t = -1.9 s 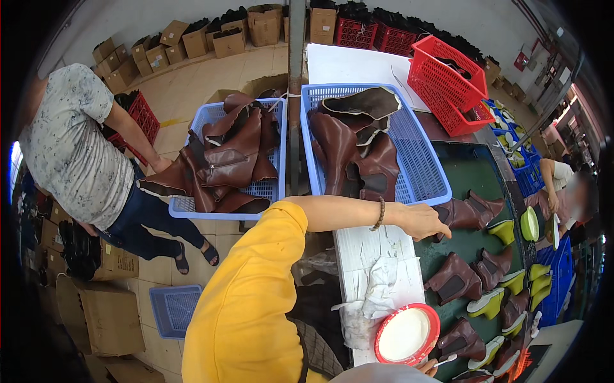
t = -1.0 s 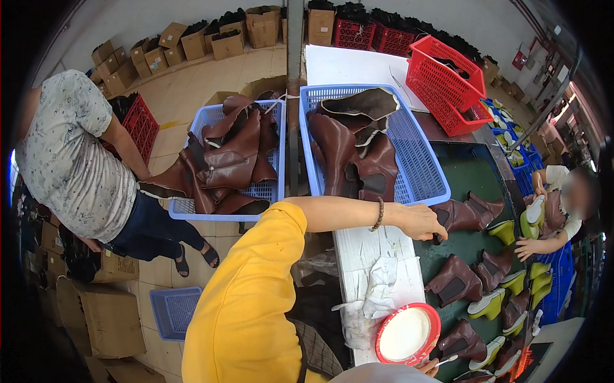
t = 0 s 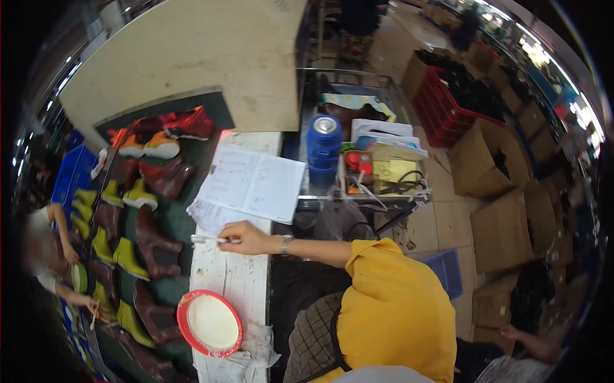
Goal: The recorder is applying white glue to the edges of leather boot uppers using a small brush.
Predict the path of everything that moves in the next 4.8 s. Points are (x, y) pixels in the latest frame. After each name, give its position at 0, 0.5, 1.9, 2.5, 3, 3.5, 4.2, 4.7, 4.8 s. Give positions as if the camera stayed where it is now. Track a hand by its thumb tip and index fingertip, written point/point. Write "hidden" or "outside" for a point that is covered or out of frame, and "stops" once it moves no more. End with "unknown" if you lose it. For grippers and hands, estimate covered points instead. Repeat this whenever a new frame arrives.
small white glue brush: (211, 238) (414, 134) (525, 106) (292, 141) (542, 157) (511, 211) (218, 141) (200, 212) (197, 208)
left hand: outside outside (526, 161)/(520, 153) (176, 382)/(169, 379) (159, 374)/(152, 372) outside unknown
right hand: (222, 245)/(222, 242) (406, 145)/(413, 136) (518, 111)/(519, 120) (307, 154)/(297, 137) (535, 166)/(545, 168) (501, 217)/(501, 222) (223, 166)/(226, 162) (213, 233)/(207, 232) (210, 231)/(204, 230)

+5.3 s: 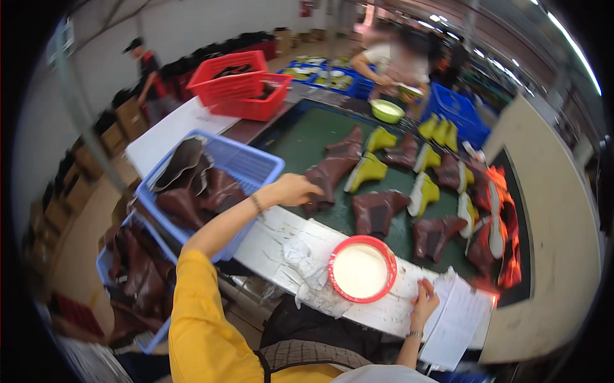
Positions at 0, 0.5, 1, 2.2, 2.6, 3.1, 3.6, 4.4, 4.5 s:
small white glue brush: (427, 290) (435, 286) (437, 285) (432, 261) (424, 257) (426, 257) (427, 254) (421, 257) (420, 257)
brown leather boot upper: (180, 165) (180, 165) (180, 165) (180, 165) (181, 164) (182, 113) (266, 221) (270, 255) (272, 255)
left hand: (305, 199)/(319, 194) (283, 216)/(298, 203) (285, 217)/(299, 205) (297, 173)/(309, 167) (172, 183)/(163, 179) (156, 117)/(156, 116) (271, 232)/(267, 223) (290, 247)/(263, 220) (288, 246)/(263, 220)
right hand: (422, 285)/(422, 280) (423, 285)/(424, 280) (425, 285)/(425, 281) (417, 263)/(418, 261) (412, 262)/(408, 262) (415, 265)/(412, 264) (415, 260)/(413, 258) (411, 264)/(415, 258) (410, 263)/(415, 257)

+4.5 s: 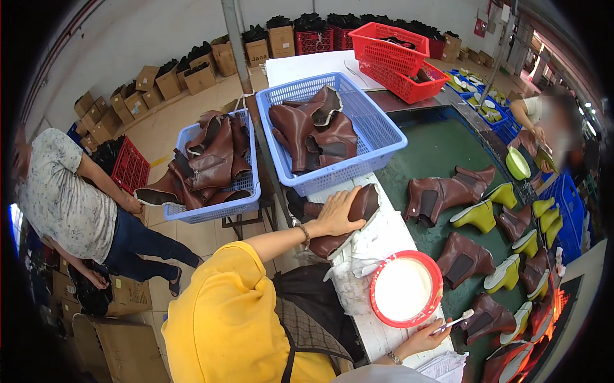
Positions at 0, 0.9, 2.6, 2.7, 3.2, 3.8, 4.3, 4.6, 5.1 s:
small white glue brush: (456, 321) (420, 303) (416, 303) (417, 300) (432, 329) (425, 328) (432, 321) (423, 332) (420, 311)
brown leather boot upper: (342, 220) (332, 232) (363, 214) (363, 214) (373, 216) (360, 168) (214, 120) (237, 101) hidden
left hand: (362, 223)/(357, 185) (340, 220)/(352, 209) (325, 243)/(364, 200) (326, 240)/(364, 201) (345, 231)/(368, 204) (330, 205)/(341, 167) (212, 148)/(199, 116) (237, 110)/(231, 91) (517, 248)/(526, 235)
right hand: (444, 319)/(452, 318) (423, 317)/(428, 316) (420, 318)/(428, 316) (421, 318)/(431, 315) (426, 343)/(426, 344) (422, 337)/(416, 338) (428, 331)/(426, 329) (415, 343)/(413, 343) (412, 323)/(416, 325)

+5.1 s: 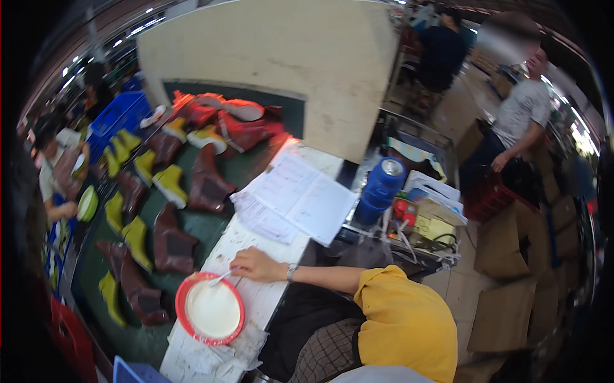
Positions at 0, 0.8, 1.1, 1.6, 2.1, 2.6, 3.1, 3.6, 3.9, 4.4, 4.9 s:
small white glue brush: (222, 278) (215, 283) (236, 258) (229, 252) (227, 253) (224, 256) (219, 269) (215, 296) (203, 308) (197, 312) (208, 333)
brown leather boot upper: hidden hidden hidden hidden hidden hidden hidden (184, 355) (193, 345) (183, 349) (162, 344)
left hand: (132, 210)/(120, 203) (126, 223)/(126, 229) unknown
right hand: (235, 276)/(235, 270) (230, 279)/(229, 273) (248, 262)/(242, 261) (239, 253)/(240, 253) (238, 253)/(239, 253) (236, 256)/(237, 255) (234, 266)/(229, 263) (226, 287)/(221, 283) (213, 299)/(207, 297) (205, 301)/(197, 298) (218, 321)/(206, 317)

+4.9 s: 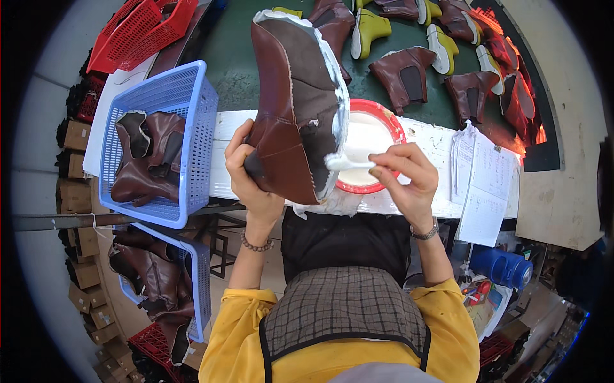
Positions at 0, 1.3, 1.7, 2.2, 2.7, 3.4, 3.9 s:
small white glue brush: (350, 164) hidden hidden (396, 127) (386, 157) (319, 157) (419, 117)
brown leather boot upper: (296, 110) (299, 133) (296, 113) (272, 163) (282, 174) (349, 207) (256, 84)
left hand: (285, 153)/(256, 141) (253, 201)/(256, 193) (253, 194)/(244, 151) (233, 214)/(242, 189) (243, 217)/(243, 201) (295, 234)/(316, 225) (253, 126)/(256, 108)
right hand: (373, 170)/(375, 157) (416, 153)/(419, 148) (410, 146)/(415, 131) (414, 139)/(417, 134) (406, 159)/(409, 147) (348, 146)/(347, 136) (418, 131)/(412, 134)

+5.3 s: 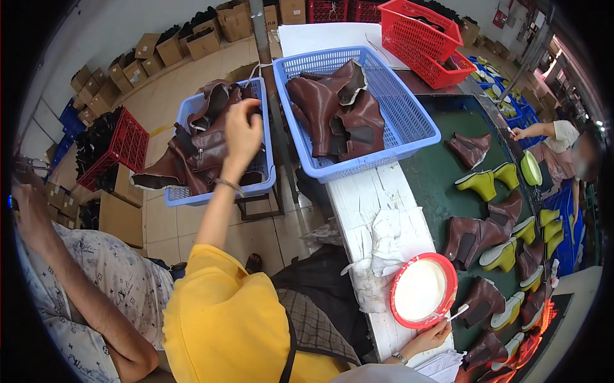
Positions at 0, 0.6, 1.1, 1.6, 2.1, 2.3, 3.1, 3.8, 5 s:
small white glue brush: (457, 315) (457, 316) (428, 311) (436, 302) (432, 306) (431, 311) (443, 293) (410, 301) (430, 279)
brown leather boot upper: (213, 146) (213, 97) (357, 250) (374, 274) (407, 229) (397, 222) (412, 265) (454, 235) (373, 307)
left hand: (257, 117)/(256, 104) (203, 93)/(187, 82) (367, 237)/(379, 222) (400, 272)/(409, 267) (418, 224)/(427, 197) (369, 246)/(399, 193) (362, 278)/(399, 251) (412, 248)/(440, 231) (340, 275)/(357, 286)
right hand: (446, 320)/(441, 319) (444, 325)/(439, 323) (432, 322)/(436, 321) (437, 315)/(446, 314) (433, 321)/(437, 320) (433, 324)/(437, 324) (442, 309)/(446, 307) (414, 317)/(420, 314) (444, 290)/(453, 284)

